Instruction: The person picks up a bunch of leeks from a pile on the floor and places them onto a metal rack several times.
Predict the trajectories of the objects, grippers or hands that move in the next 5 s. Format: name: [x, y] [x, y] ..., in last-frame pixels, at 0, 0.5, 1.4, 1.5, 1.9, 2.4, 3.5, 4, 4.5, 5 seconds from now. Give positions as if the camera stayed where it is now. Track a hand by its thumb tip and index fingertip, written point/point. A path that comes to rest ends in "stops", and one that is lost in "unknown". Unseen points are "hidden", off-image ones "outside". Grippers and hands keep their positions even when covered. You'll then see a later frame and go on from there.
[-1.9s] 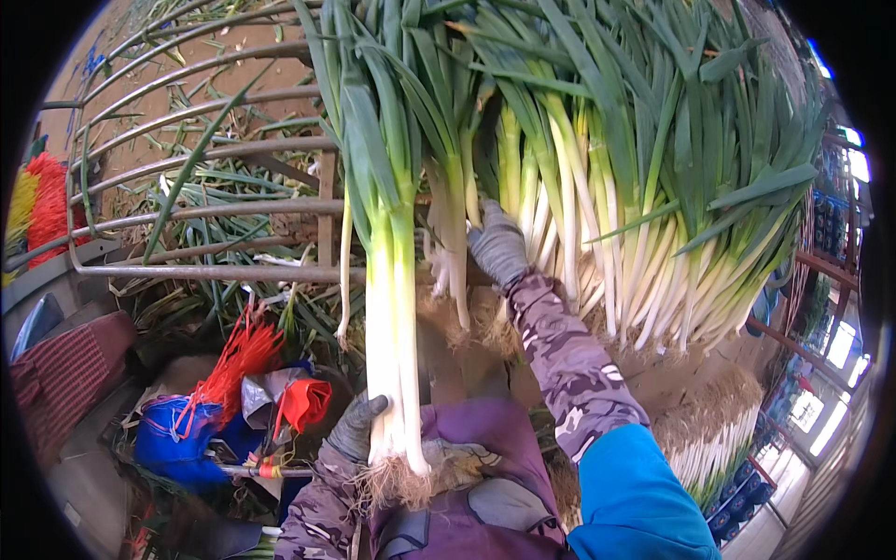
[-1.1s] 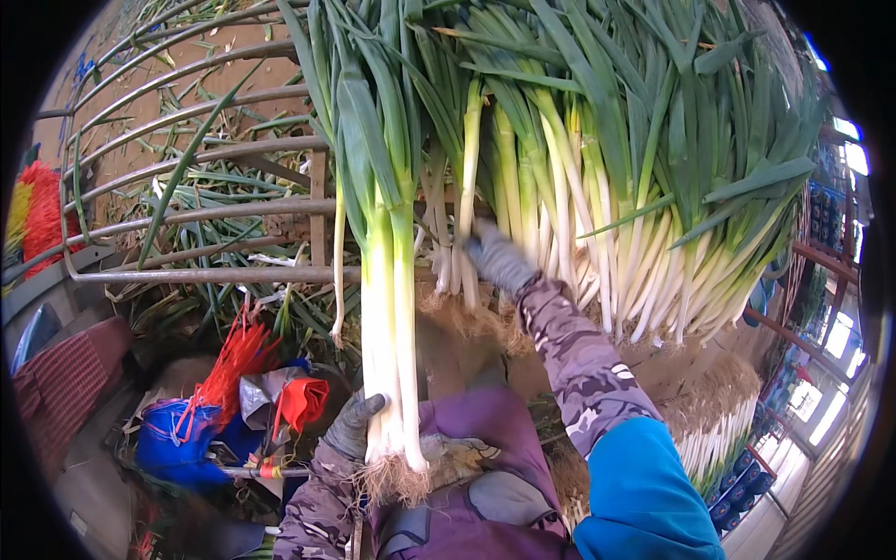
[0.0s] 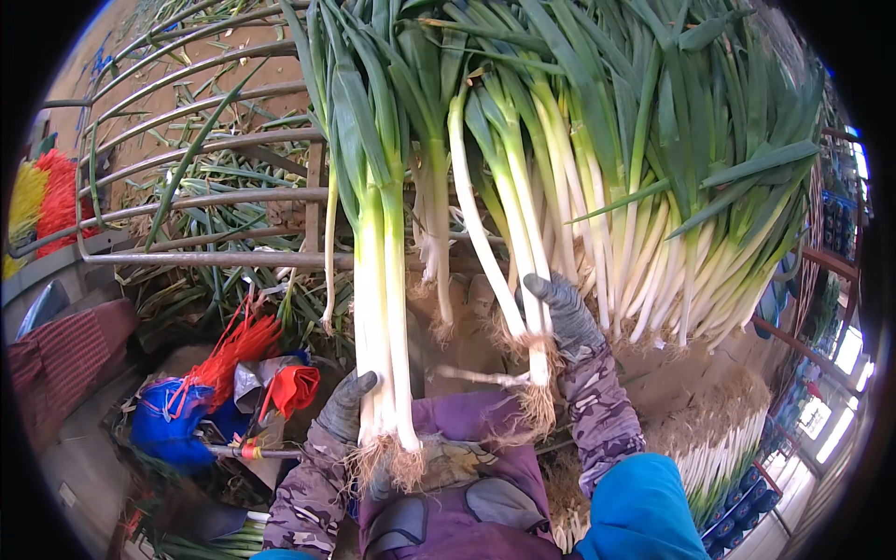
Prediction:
bunch of leeks: [377, 224] [376, 219] [350, 218] [352, 217] [400, 224] [416, 207] [400, 212] [407, 203] [394, 204] [386, 182]
small handful of leeks: [510, 182] [548, 210] [702, 77] [485, 107] [438, 186] hidden hidden hidden hidden hidden
left hand: [369, 377]/[392, 367] [378, 378]/[406, 369] [377, 385]/[410, 372] [372, 389]/[402, 371] [409, 381]/[446, 374] [427, 372]/[454, 367] [405, 388]/[437, 368] [412, 381]/[429, 359] [397, 381]/[420, 363] [389, 214]/[347, 211]
right hand: [525, 280]/[512, 275] [590, 332]/[575, 338] [661, 441]/[675, 359] [476, 379]/[488, 318] [446, 348]/[463, 345] [444, 263]/[475, 246] [451, 207]/[428, 219] [446, 173]/[430, 182] [427, 168]/[410, 176] [402, 177]/[384, 186]

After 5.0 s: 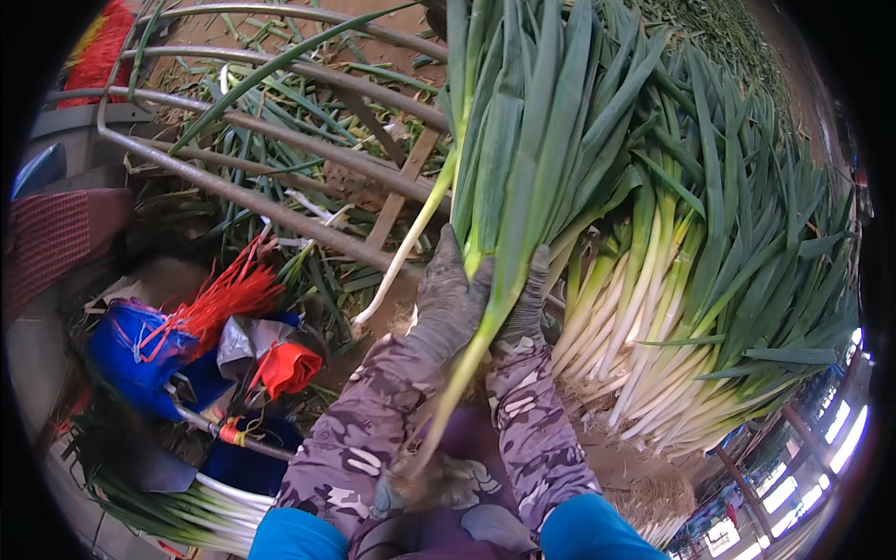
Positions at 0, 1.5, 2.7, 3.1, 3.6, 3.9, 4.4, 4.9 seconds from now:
bunch of leeks: [507, 224] hidden hidden hidden [250, 533] [271, 471] [268, 443] [211, 526]

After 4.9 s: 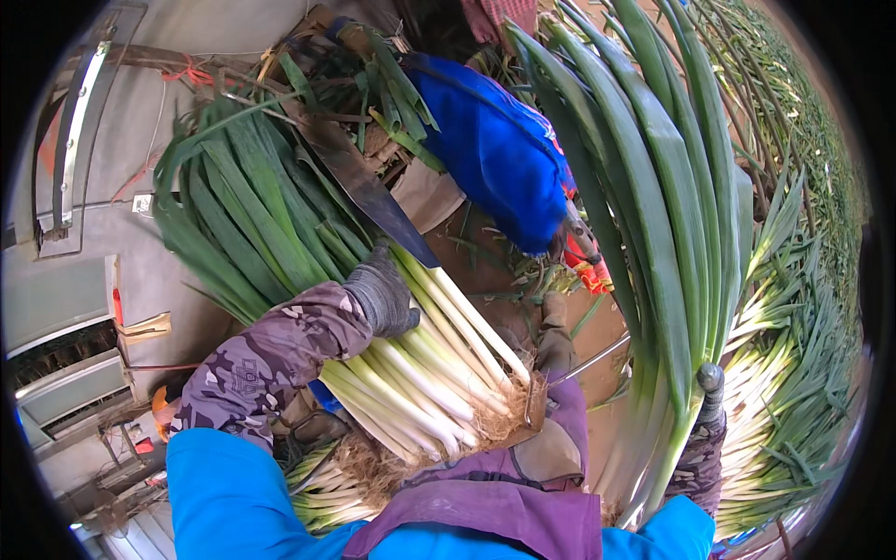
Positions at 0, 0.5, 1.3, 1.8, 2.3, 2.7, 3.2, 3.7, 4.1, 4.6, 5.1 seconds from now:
bunch of leeks: [675, 315] [527, 197] [307, 218] [358, 226] [379, 229] [374, 249] [392, 281] [397, 274] [398, 273] [390, 270] [400, 279]
large stack of leeks: [329, 280] [295, 280] [272, 302] [303, 296] [308, 296] [326, 335] stops
left hand: [416, 314]/[394, 295] [416, 327]/[394, 301] [422, 326]/[421, 303] [452, 302]/[455, 289] [450, 295]/[454, 285] [468, 400]/[464, 383] [490, 458]/[485, 455] [477, 413]/[453, 405] [486, 361]/[472, 335] [392, 321]/[426, 297] [402, 312]/[431, 295]
right hand: [698, 366]/[661, 327] [547, 168]/[508, 168] [280, 228]/[321, 165] [347, 222]/[375, 214] [471, 320]/[466, 325] [467, 316]/[455, 322] [459, 317]/[457, 312] [464, 315]/[459, 312] [468, 310]/[461, 316] [462, 326]/[456, 310] [453, 331]/[466, 307]

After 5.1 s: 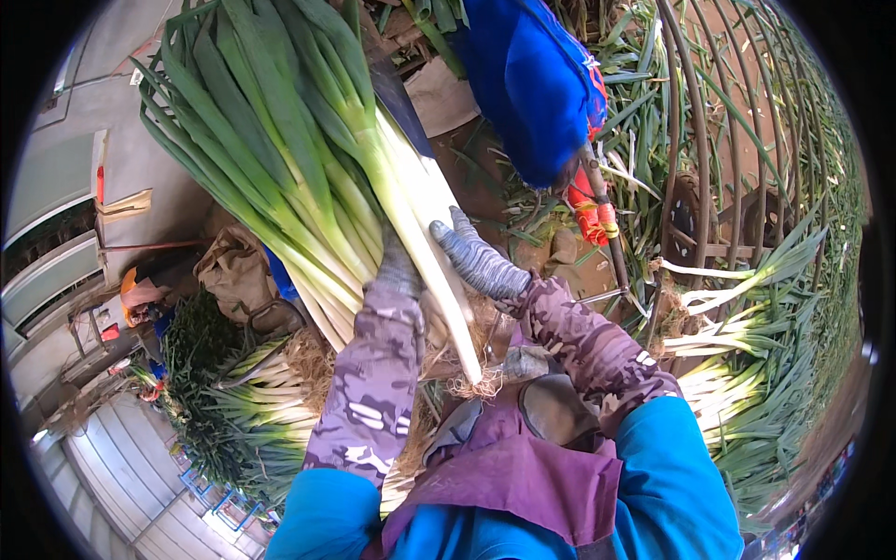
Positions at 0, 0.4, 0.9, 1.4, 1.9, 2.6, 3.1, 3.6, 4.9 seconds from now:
bunch of leeks: [389, 161] [394, 177] [389, 173] [390, 164] [387, 167] [384, 173] [384, 171] [385, 177] [383, 143]
left hand: [382, 195]/[418, 187] [425, 247]/[451, 239] [458, 264]/[471, 265] [426, 255]/[455, 247] [427, 267]/[467, 266] [458, 291]/[465, 273] [428, 283]/[462, 276] [407, 263]/[458, 263] [497, 282]/[462, 255]
right hand: [432, 228]/[453, 211] [443, 276]/[470, 240] [493, 245]/[492, 244] [439, 309]/[473, 304] [493, 295]/[496, 292] [469, 270]/[481, 272] [486, 285]/[486, 286] [465, 278]/[469, 273] [347, 146]/[377, 80]

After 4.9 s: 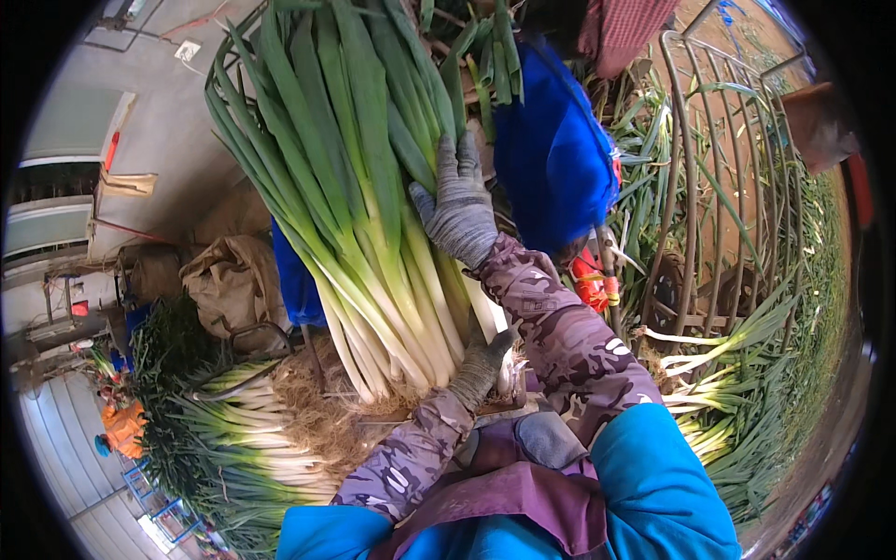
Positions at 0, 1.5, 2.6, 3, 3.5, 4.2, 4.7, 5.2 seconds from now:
bunch of leeks: [437, 196] [432, 172] [432, 189] [438, 220] [440, 227] [439, 201] [412, 195] [428, 198]
left hand: [510, 337]/[478, 310] [513, 351]/[502, 339] [511, 355]/[496, 340] [497, 372]/[482, 366] [486, 386]/[503, 368] [430, 339]/[368, 309] [457, 290]/[396, 255] [446, 283]/[383, 256]
right hand: [414, 192]/[454, 139] [353, 32]/[361, 24] [388, 193]/[427, 126] [396, 184]/[436, 120] [404, 204]/[448, 138] [423, 192]/[455, 126] [329, 245]/[302, 207] [339, 209]/[321, 180]

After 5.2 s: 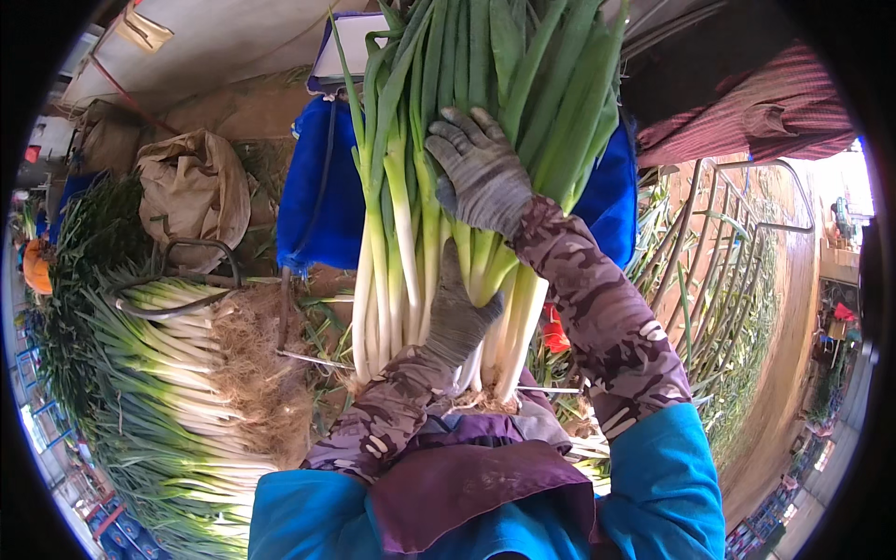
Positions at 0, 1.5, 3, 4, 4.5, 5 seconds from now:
bunch of leeks: [532, 217] [539, 189] [531, 186] [538, 189] [509, 182] [513, 214]
large stack of leeks: [420, 203] [433, 182] [430, 191] [423, 175] [422, 172] [433, 186]
left hand: [499, 293]/[448, 242] [514, 303]/[472, 258] [484, 259]/[458, 233] [497, 251]/[485, 204] [484, 251]/[464, 198] [448, 180]/[415, 128]
right hand: [441, 179]/[434, 138] [481, 225]/[479, 204] [452, 168]/[468, 156] [468, 111]/[469, 61] [464, 111]/[474, 71] [483, 209]/[510, 158]

